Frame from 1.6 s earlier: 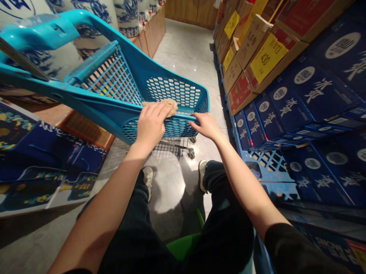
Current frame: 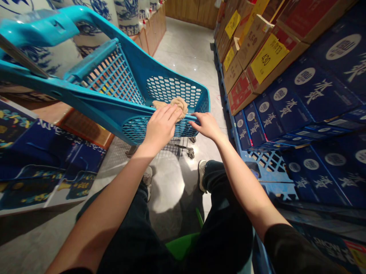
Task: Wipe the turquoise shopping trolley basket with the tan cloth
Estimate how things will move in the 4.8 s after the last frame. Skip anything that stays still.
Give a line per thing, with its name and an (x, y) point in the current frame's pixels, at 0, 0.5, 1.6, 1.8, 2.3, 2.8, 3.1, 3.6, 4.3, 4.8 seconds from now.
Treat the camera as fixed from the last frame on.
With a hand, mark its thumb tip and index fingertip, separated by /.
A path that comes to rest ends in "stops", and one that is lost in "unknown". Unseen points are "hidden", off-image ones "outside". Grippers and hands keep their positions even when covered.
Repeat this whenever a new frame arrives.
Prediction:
tan cloth: (178, 107) (158, 103) (162, 103) (170, 106) (168, 106) (162, 106) (153, 101) (142, 96) (155, 102) (143, 96)
left hand: (173, 122)/(183, 110) (156, 111)/(159, 99) (155, 116)/(165, 97) (163, 119)/(174, 106) (160, 119)/(173, 105) (154, 117)/(167, 102) (147, 112)/(158, 97) (140, 111)/(147, 91) (150, 113)/(159, 100) (139, 112)/(148, 93)

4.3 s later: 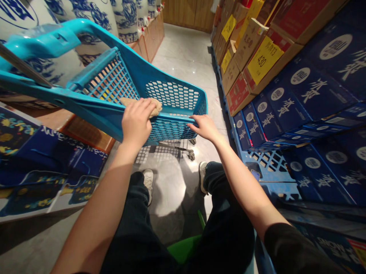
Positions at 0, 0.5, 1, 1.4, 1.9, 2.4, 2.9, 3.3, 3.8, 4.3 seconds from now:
tan cloth: (153, 106) (142, 101) (152, 104) (166, 108) (165, 107) (145, 98) (159, 106) (172, 109) (168, 108) (154, 101)
turquoise shopping trolley: (134, 93) (136, 91) (142, 93) (148, 94) stops
left hand: (149, 117)/(157, 104) (138, 117)/(146, 97) (148, 117)/(157, 101) (160, 119)/(172, 107) (158, 119)/(171, 108) (141, 110)/(151, 99) (153, 117)/(165, 105) (165, 123)/(177, 110) (160, 121)/(173, 107) (150, 116)/(161, 102)
right hand: (187, 124)/(188, 120) (190, 124)/(191, 120) (199, 124)/(197, 120) (204, 124)/(204, 119) (184, 119)/(186, 114) (183, 118)/(190, 120) (184, 120)/(191, 123) stops

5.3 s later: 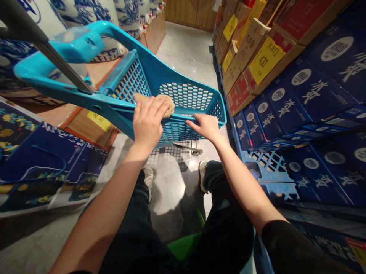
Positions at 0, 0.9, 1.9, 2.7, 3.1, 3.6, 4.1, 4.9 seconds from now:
tan cloth: (165, 104) (162, 103) (170, 108) (156, 101) (153, 98) (149, 98) (138, 95) (147, 102)
left hand: (159, 118)/(172, 104) (156, 117)/(169, 102) (163, 120)/(175, 109) (151, 114)/(162, 100) (146, 110)/(156, 98) (144, 111)/(152, 98) (136, 108)/(142, 94) (146, 114)/(154, 102)
right hand: (186, 122)/(193, 122) (192, 116)/(193, 123) stops

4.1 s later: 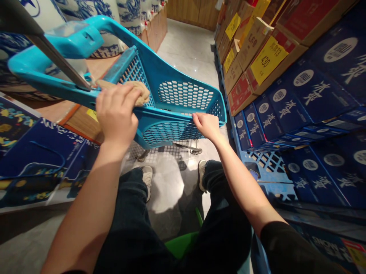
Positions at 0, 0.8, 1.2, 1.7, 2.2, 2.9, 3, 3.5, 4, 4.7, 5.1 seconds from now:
tan cloth: (139, 92) (148, 100) (133, 93) (137, 94) (137, 94) (137, 92) (135, 92) (139, 93) (164, 105) (121, 85) (152, 99)
turquoise shopping trolley: (151, 91) (150, 90) (149, 91) (150, 90) (150, 90) (150, 90) (149, 90) (151, 89) (150, 91) (143, 90) (140, 89)
left hand: (136, 105)/(143, 91) (146, 112)/(155, 99) (135, 103)/(141, 92) (137, 105)/(141, 93) (133, 102)/(140, 92) (136, 105)/(142, 92) (138, 107)/(140, 89) (136, 106)/(143, 93) (157, 113)/(169, 104) (116, 91)/(124, 82) (149, 107)/(160, 99)
right hand: (193, 115)/(194, 122) (193, 115)/(194, 122) (193, 115)/(194, 122) (192, 115)/(193, 122) (192, 115)/(194, 122) (193, 115)/(194, 123) (192, 115)/(193, 122) (192, 115)/(193, 122) (192, 114)/(193, 121) (185, 108)/(187, 116) (186, 108)/(187, 117)

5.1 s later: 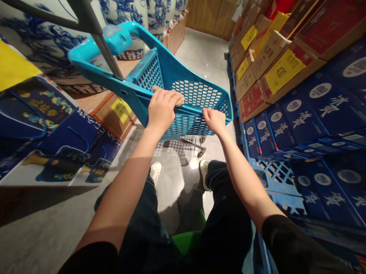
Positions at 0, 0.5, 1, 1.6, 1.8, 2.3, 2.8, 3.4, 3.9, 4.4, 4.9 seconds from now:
tan cloth: (176, 98) (172, 98) (155, 90) (159, 92) (177, 100) (178, 101) (179, 102) (178, 100) (172, 97) stops
left hand: (173, 105)/(183, 99) (168, 103)/(177, 98) (156, 95)/(162, 88) (158, 98)/(166, 91) (172, 107)/(181, 100) (172, 107)/(183, 101) (173, 109)/(183, 103) (171, 107)/(181, 101) (166, 105)/(176, 98) (168, 107)/(178, 99) (165, 105)/(176, 96)

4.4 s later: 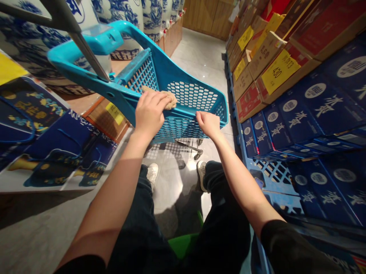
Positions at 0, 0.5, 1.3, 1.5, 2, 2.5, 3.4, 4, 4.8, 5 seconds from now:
tan cloth: (168, 100) (166, 98) (184, 106) (175, 101) (175, 102) (186, 107) (172, 100) (182, 106) (176, 101) (177, 103)
left hand: (162, 108)/(173, 100) (160, 106)/(171, 97) (175, 116)/(188, 108) (168, 110)/(178, 100) (167, 110)/(178, 100) (179, 118)/(190, 109) (165, 108)/(174, 98) (176, 114)/(186, 106) (170, 110)/(179, 99) (173, 113)/(182, 102)

